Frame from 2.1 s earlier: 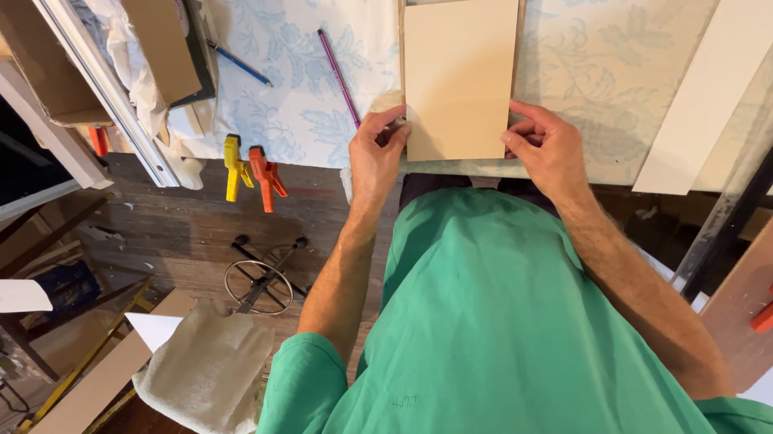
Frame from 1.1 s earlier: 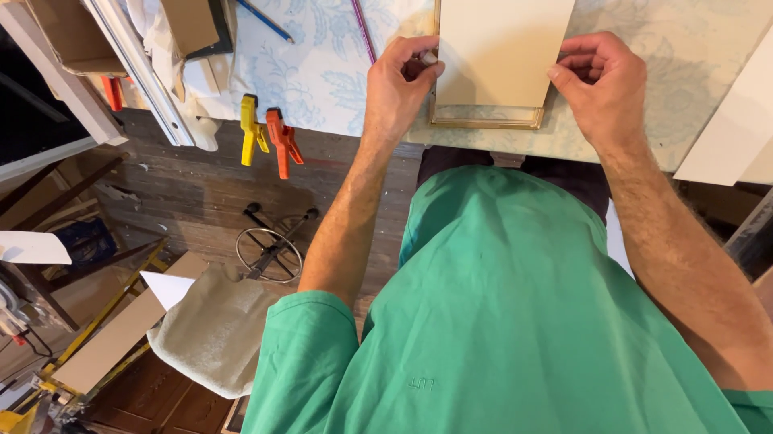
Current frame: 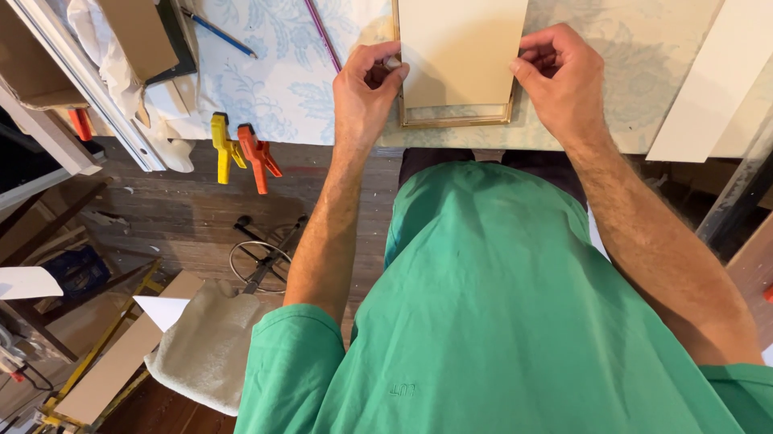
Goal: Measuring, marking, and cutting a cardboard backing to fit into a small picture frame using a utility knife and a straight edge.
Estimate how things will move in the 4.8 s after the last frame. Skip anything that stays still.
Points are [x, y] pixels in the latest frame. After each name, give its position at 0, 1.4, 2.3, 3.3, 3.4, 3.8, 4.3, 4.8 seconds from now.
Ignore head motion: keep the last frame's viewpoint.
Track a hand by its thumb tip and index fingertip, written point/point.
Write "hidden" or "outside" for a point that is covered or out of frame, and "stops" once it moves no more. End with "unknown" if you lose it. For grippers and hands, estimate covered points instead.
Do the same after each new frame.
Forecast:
beige card with ink drawing: [459, 34] [515, 83] [458, 44] [462, 40] [462, 40] stops
left hand: [401, 68]/[402, 49] [442, 85]/[430, 65] [402, 67]/[400, 50] [404, 54]/[401, 29] stops
right hand: [514, 61]/[520, 47] [645, 56]/[600, 45] [503, 89]/[520, 55] [499, 85]/[521, 53] [499, 85]/[520, 52] [498, 84]/[516, 53] stops

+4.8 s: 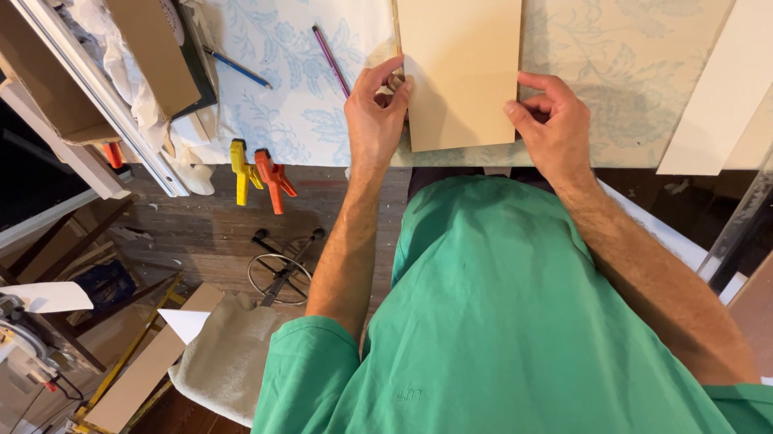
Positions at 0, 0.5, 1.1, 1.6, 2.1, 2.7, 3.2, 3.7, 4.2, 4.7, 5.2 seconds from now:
beige card with ink drawing: [460, 68] [462, 69] [461, 73] [461, 66] [545, 54] [655, 112] [681, 59] [684, 43] [685, 41] outside [750, 35]
long black and metal straight edge: [749, 205] [749, 205] [749, 205] [749, 205] [749, 205] [749, 205] [749, 205] outside outside outside outside
left hand: [407, 82]/[403, 59] [407, 86]/[401, 54] [404, 86]/[400, 52] [406, 84]/[402, 53] [470, 83]/[469, 64] [589, 65]/[605, 65] [629, 56]/[626, 28] [620, 58]/[628, 28] [626, 59]/[630, 31] [713, 38]/[716, 36] [703, 66]/[691, 72]
right hand: [508, 104]/[516, 80] [506, 103]/[519, 75] [508, 102]/[516, 77] [514, 94]/[520, 81] [599, 100]/[608, 89] [748, 107]/[747, 101] outside outside outside [768, 240]/outside [711, 222]/outside

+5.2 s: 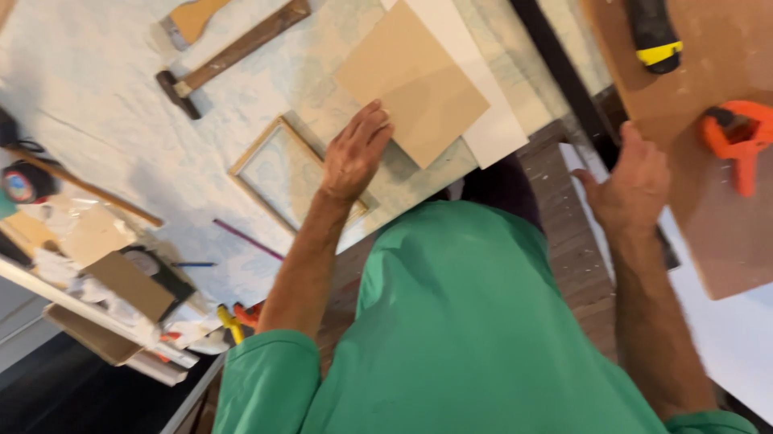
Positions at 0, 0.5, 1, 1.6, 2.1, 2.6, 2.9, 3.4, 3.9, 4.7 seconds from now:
beige card with ink drawing: [413, 84] [415, 86] [411, 98] [407, 102] stops
long black and metal straight edge: [575, 96] [506, 131] [495, 146] stops
left hand: [387, 127]/[389, 130] [368, 121]/[384, 111] [450, 67]/[413, 17] [450, 70]/[412, 17] [450, 71]/[413, 16] [450, 70]/[413, 16] [449, 71]/[413, 17] [449, 71]/[413, 18] [450, 71]/[413, 20] [465, 88]/[416, 16]
right hand: [576, 172]/[629, 128] [537, 224]/[563, 198] [524, 222]/[548, 199] [530, 222]/[550, 194] [530, 222]/[548, 195] [529, 222]/[547, 195] stops

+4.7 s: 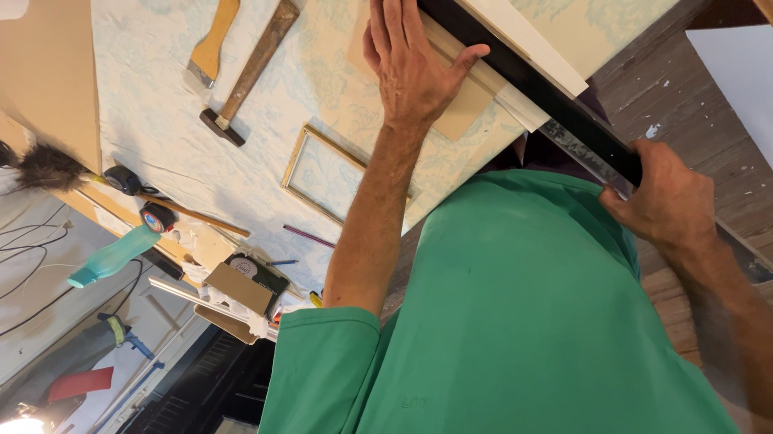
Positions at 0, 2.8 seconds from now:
left hand: [487, 51]/outside [514, 47]/outside
right hand: [606, 188]/[631, 157] outside

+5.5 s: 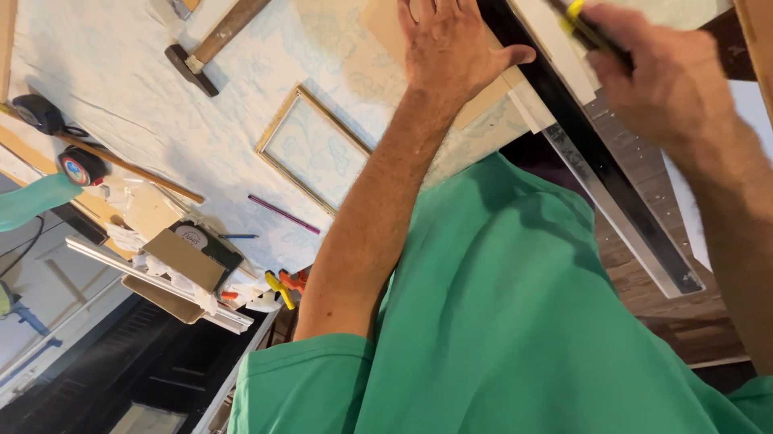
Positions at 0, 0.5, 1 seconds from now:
long black and metal straight edge: [570, 121] [570, 121] [555, 92]
yellow and black utility knife: [594, 34] [632, 7] outside

